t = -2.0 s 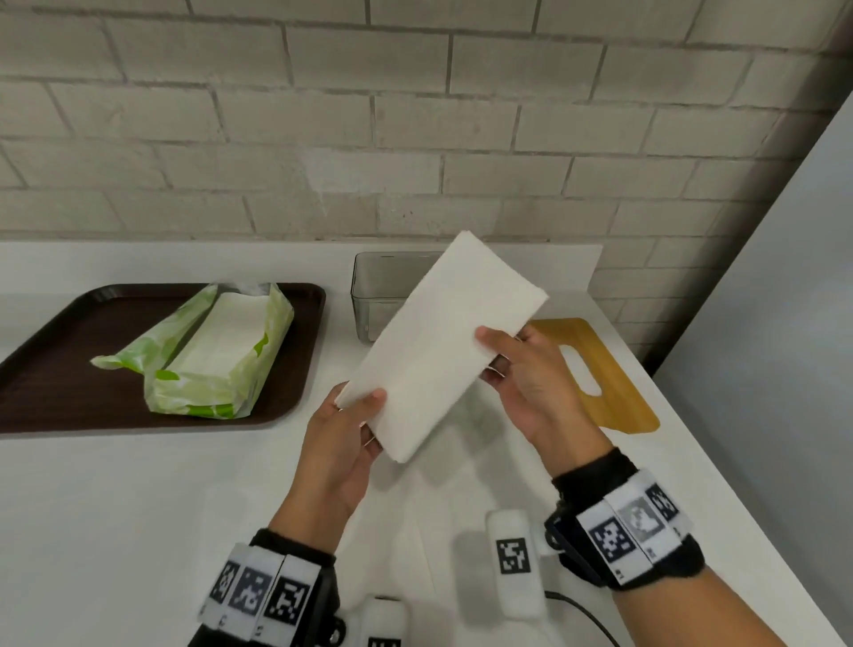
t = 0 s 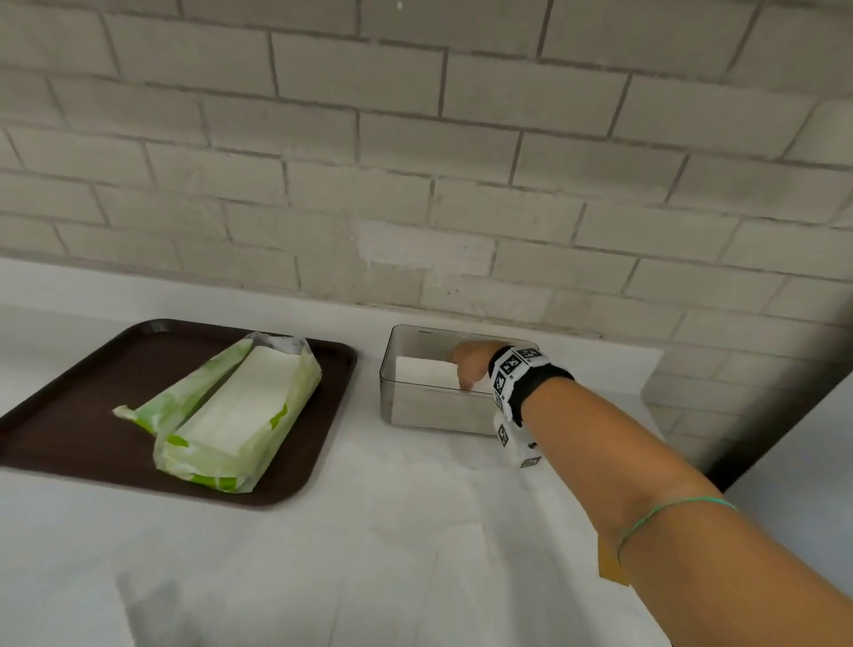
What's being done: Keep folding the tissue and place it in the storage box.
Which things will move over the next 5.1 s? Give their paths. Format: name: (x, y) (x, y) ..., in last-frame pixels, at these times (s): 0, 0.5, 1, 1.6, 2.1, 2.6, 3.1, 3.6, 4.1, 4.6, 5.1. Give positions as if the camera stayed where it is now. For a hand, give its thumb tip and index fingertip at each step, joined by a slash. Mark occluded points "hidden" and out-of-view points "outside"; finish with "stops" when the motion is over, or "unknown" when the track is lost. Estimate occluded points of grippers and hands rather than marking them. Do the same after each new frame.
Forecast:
stack of white tissues: (433, 378) (458, 409) stops
stack of white tissues: hidden hidden outside (333, 612) outside outside (296, 629) (315, 628) (315, 619) (330, 596) (380, 548)
white tissue sheet: hidden hidden hidden hidden hidden hidden hidden hidden outside (554, 632) (507, 539)
right hand: (464, 384)/(464, 374) (468, 355)/(459, 334) (456, 531)/(468, 520) (489, 441)/(487, 465) (467, 480)/(453, 473) (402, 527)/(420, 531) (423, 439)/(419, 427) (540, 550)/(501, 528) (531, 589)/(533, 574) (565, 492)/(559, 490) (540, 395)/(545, 408)

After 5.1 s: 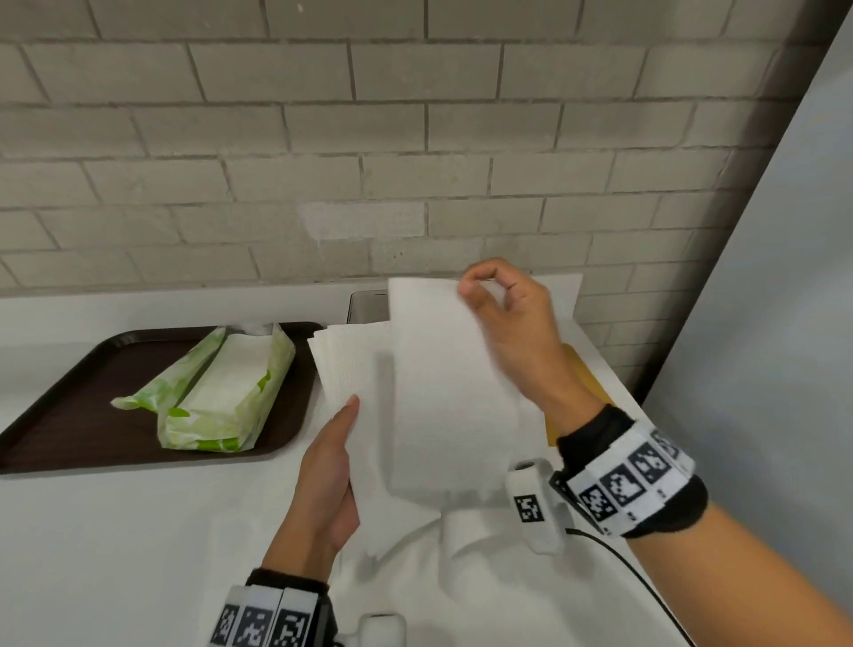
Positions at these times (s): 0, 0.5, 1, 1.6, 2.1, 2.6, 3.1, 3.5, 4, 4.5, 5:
stack of white tissues: (367, 434) (354, 480) (352, 486) (400, 477) (395, 452) (396, 453) (434, 466) (433, 486) (440, 492) (405, 512) (402, 498)
white tissue sheet: hidden (491, 501) (479, 511) (417, 474) hidden hidden hidden hidden hidden hidden hidden
white tissue sheet: hidden hidden (493, 416) (493, 416) (493, 416) (493, 416) (493, 416) (493, 416) (493, 416) (493, 416) (480, 353)
left hand: (356, 398)/(380, 389) (336, 442)/(352, 425) (330, 449)/(343, 433) (379, 433)/(394, 439) (371, 423)/(368, 399) (379, 416)/(370, 396) (356, 478)/(359, 451) (350, 490)/(360, 462) (381, 552)/(380, 522) (393, 479)/(394, 470) (376, 453)/(385, 448)
right hand: (457, 285)/(458, 289) (512, 362)/(492, 359) (515, 558)/(465, 462) (393, 350)/(389, 362) (408, 420)/(405, 395) (412, 465)/(418, 425) (498, 453)/(509, 439) (496, 479)/(495, 460) (507, 442)/(503, 430) (525, 345)/(530, 356) (510, 282)/(493, 281)

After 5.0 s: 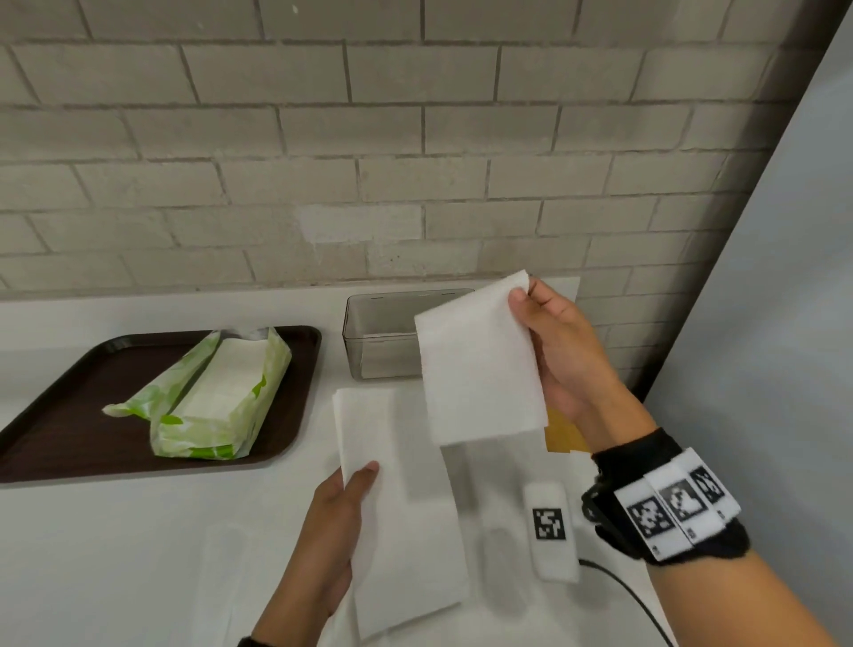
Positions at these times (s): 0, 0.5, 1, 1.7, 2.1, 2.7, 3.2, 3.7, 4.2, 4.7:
stack of white tissues: (400, 507) (417, 479) (414, 435) (423, 459) (424, 486) (434, 486) (345, 522) (332, 513) (391, 483) (405, 423)
white tissue sheet: hidden hidden hidden hidden hidden hidden (457, 477) (425, 404) (401, 475) hidden
left hand: (373, 462)/(382, 455) (381, 430)/(388, 423) (405, 420)/(388, 392) (349, 459)/(348, 435) (346, 494)/(356, 467) (375, 540)/(380, 507) (332, 499)/(336, 487) (321, 497)/(322, 477) (338, 433)/(370, 434) (395, 425)/(384, 396)
right hand: (509, 288)/(492, 287) (435, 430)/(451, 451) (422, 419)/(440, 383) (495, 441)/(496, 428) (494, 484)/(485, 464) (483, 413)/(481, 405) (467, 424)/(465, 424) (437, 364)/(436, 363) (413, 384)/(418, 379) (427, 399)/(426, 371)

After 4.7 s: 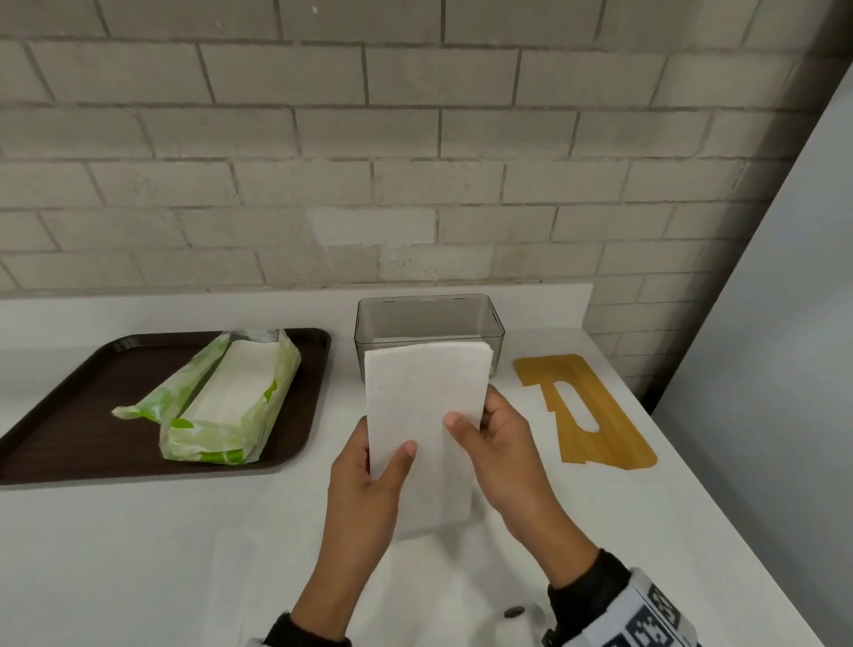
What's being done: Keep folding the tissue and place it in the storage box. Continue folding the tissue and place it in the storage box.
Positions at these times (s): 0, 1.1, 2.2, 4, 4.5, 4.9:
stack of white tissues: (425, 434) (429, 465) (508, 438) hidden hidden (422, 353)
left hand: (414, 436)/(405, 406) (351, 453)/(340, 424) (440, 473)/(442, 458) unknown
right hand: (446, 409)/(447, 381) (492, 487)/(492, 474) (523, 446)/(533, 410) unknown

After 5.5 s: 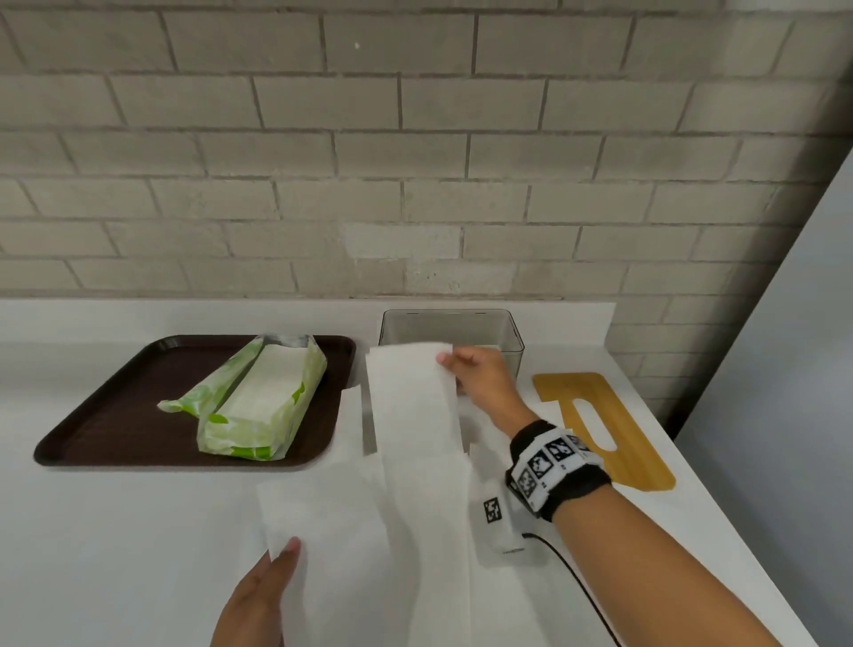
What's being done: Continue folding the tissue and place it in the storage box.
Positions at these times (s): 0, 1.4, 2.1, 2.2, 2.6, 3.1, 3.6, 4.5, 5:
stack of white tissues: (331, 558) (334, 558) (336, 540) (344, 533) (424, 517) (375, 517) (391, 537) (462, 581) (362, 510)
white tissue sheet: hidden hidden (451, 422) (458, 384) (429, 511) hidden hidden hidden hidden
white tissue sheet: hidden hidden hidden hidden hidden hidden (571, 560) (477, 506) hidden
left hand: (304, 532)/(304, 525) (323, 515)/(324, 499) (311, 503)/(334, 495) (322, 493)/(349, 488) (396, 460)/(415, 460) (360, 485)/(370, 474) (373, 504)/(379, 492) (424, 472)/(449, 478) (327, 484)/(364, 480)
right hand: (437, 355)/(435, 370) (523, 398)/(507, 390) (470, 372)/(470, 379) (500, 341)/(496, 346) (441, 427)/(442, 432) (559, 480)/(560, 486) (547, 503)/(556, 494) (429, 405)/(422, 407) (523, 483)/(532, 465)

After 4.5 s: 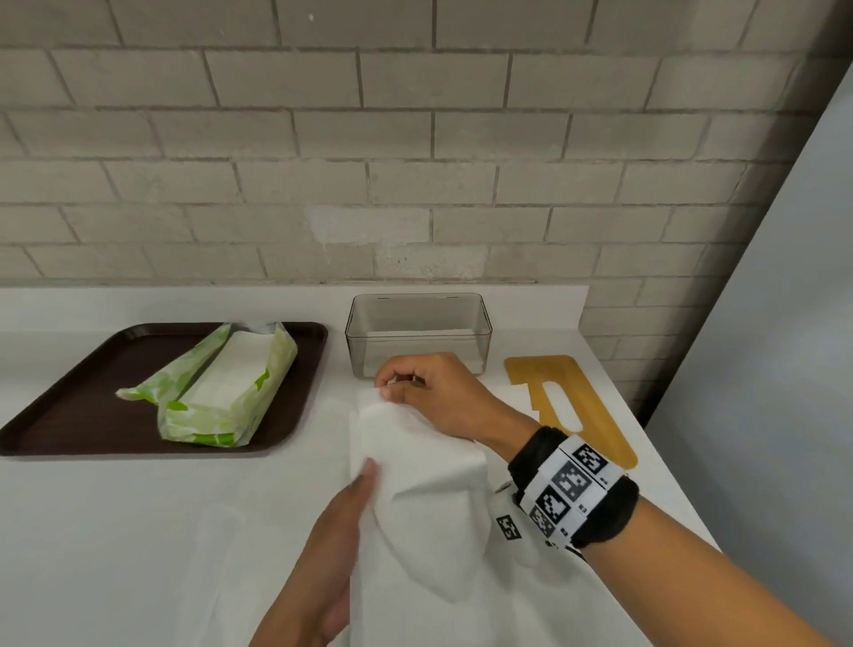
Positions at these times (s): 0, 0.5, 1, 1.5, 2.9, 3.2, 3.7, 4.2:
stack of white tissues: (407, 560) (307, 493) (312, 508) (355, 538) (415, 485) (422, 489) (429, 492) (423, 446)
white tissue sheet: hidden hidden (461, 498) (402, 500) hidden hidden hidden hidden
left hand: (370, 454)/(402, 460) (272, 468)/(309, 463) (276, 481)/(303, 470) (341, 451)/(373, 460) (352, 498)/(351, 463) (358, 492)/(363, 464) (361, 491)/(363, 465) (406, 443)/(405, 417)
right hand: (381, 388)/(374, 390) (485, 464)/(496, 447) (472, 431)/(484, 425) (410, 374)/(410, 383) (484, 491)/(494, 447) (487, 489)/(486, 456) (496, 467)/(494, 445) (434, 426)/(441, 385)

